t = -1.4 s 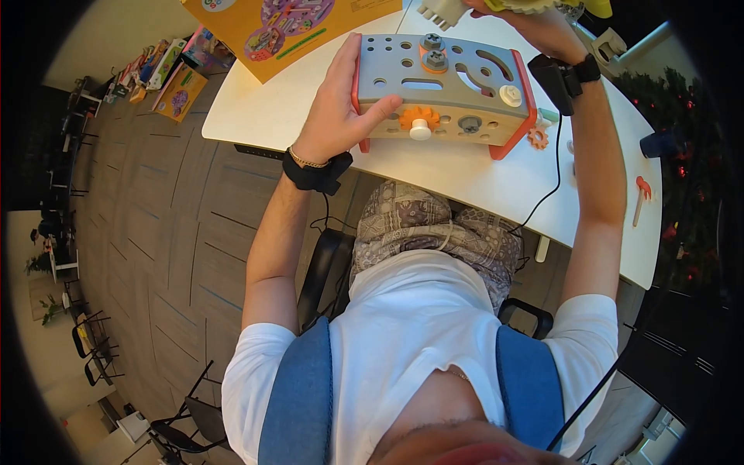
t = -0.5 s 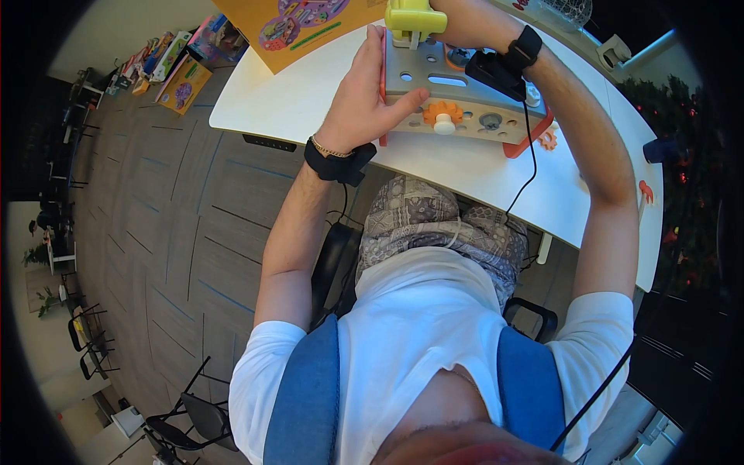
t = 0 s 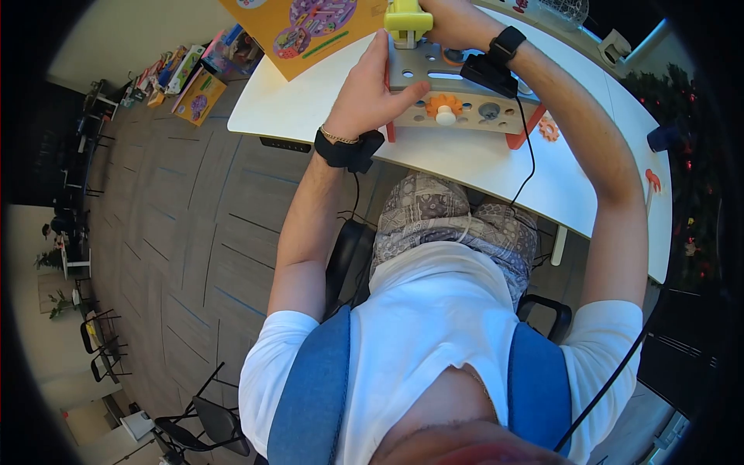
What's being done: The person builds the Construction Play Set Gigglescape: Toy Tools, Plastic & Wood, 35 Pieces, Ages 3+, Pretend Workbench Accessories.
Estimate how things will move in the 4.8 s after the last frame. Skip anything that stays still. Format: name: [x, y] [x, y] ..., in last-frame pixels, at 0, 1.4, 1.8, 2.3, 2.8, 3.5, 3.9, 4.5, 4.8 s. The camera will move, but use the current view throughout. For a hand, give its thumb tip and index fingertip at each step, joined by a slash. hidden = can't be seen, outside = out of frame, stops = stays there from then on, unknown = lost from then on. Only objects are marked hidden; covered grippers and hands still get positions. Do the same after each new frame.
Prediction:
toy workbench with red ends: [460, 87] [439, 83] [434, 83] [444, 76] [438, 74] [431, 75] stops
yellow and gray toy circular saw: [407, 19] [390, 29] [408, 36] [456, 49] [478, 58] [483, 55] hidden hidden hidden
orange toy gear: [548, 129] [548, 129] [548, 129] [548, 129] [548, 129] [548, 129] [540, 132] [499, 156] [495, 155]
white toy bolt: [551, 114] [551, 114] [551, 114] [551, 114] [551, 114] hidden hidden [513, 137] [518, 146]
left hand: [429, 87]/[399, 39] [397, 90]/[374, 66] [419, 98]/[386, 87] [453, 127]/[439, 113] [384, 65]/[355, 51] [374, 78]/[341, 63] [438, 127]/[434, 123] [494, 169]/[485, 146] [486, 163]/[481, 141]
right hand: [404, 27]/[391, 8] [450, 134]/[479, 89] [465, 144]/[477, 113] [466, 120]/[507, 88] [490, 96]/[520, 67] [533, 95]/[554, 85] [543, 113]/[551, 107] [509, 135]/[513, 132] [522, 145]/[518, 141]

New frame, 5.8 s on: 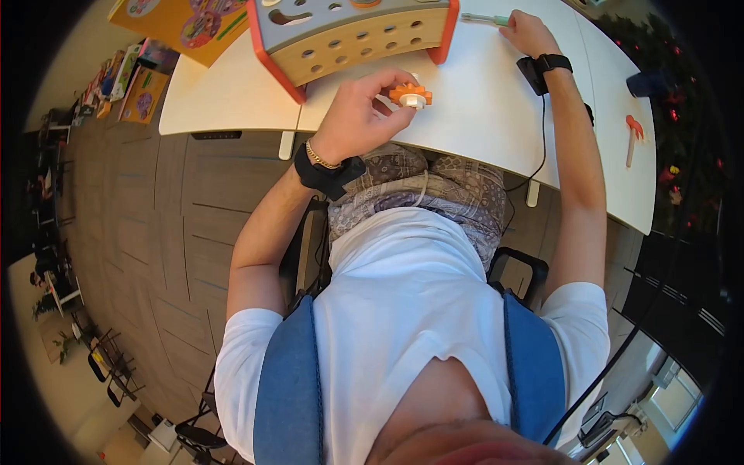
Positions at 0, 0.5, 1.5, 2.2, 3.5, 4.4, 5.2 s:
toy workbench with red ends: [352, 35] [352, 35] [347, 18] outside outside outside outside
orange toy gear: [410, 94] [343, 82] [330, 36] [327, 17] hidden [305, 13] [324, 5]
white toy bolt: [412, 101] [349, 85] hidden [309, 19] [268, 9] [316, 24] [319, 26]
gray toy nut: [553, 83] [553, 83] [553, 83] [553, 83] [543, 47] [360, 8] [363, 10]
toy screwdriver with mint handle: [491, 20] [477, 8] [499, 1] stops
left hand: [412, 104]/[411, 78] [349, 96]/[339, 69] [318, 45]/[318, 9] [322, 22]/outside [294, 7]/outside [372, 27]/outside [380, 34]/outside
right hand: [502, 25]/[510, 22] [488, 5]/outside [406, 15]/outside outside [550, 44]/[540, 30] outside outside/[370, 11]

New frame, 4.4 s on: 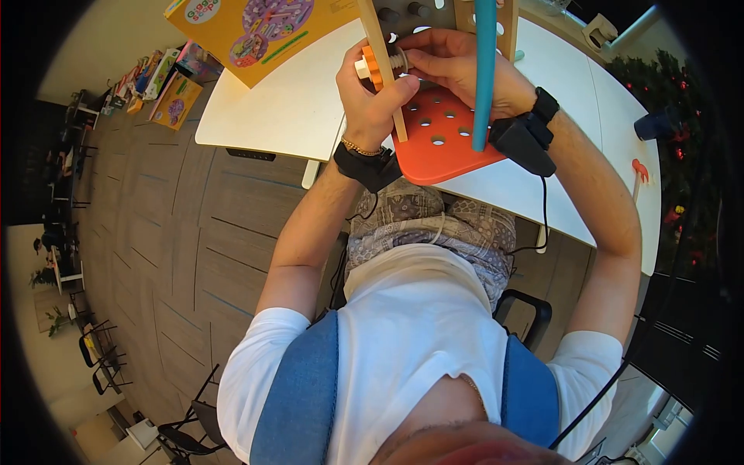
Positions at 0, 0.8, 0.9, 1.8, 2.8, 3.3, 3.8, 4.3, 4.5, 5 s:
toy workbench with red ends: [439, 52] [448, 53] [451, 55] [452, 58] [467, 95] [459, 66] [465, 67] [450, 76] [425, 75] [416, 69]
yellow and gray toy circular saw: hidden hidden hidden hidden hidden hidden hidden [431, 10] [397, 9] [338, 13]
orange toy gear: [372, 67] [376, 70] [379, 72] [378, 76] [368, 73] [363, 72] [391, 46] hidden hidden hidden
white toy bolt: [364, 69] [367, 72] [370, 73] [366, 77] [360, 100] [353, 73] [384, 47] hidden hidden hidden
left hand: [411, 78]/[385, 34] [418, 85]/[392, 33] [422, 89]/[395, 37] [427, 102]/[387, 41] [420, 125]/[394, 66] [400, 94]/[372, 23] [408, 81]/[393, 2] [446, 152]/[367, 64] [407, 135]/[325, 54] [354, 110]/[331, 35]
right hand: [413, 48]/[401, 42] [414, 45]/[410, 62] [416, 45]/[410, 55] [416, 55]/[407, 69] [437, 91]/[410, 112] [590, 28]/[525, 34] [577, 71]/[533, 62] [487, 137]/[475, 136] [408, 155]/[409, 146] [353, 170]/[358, 115]

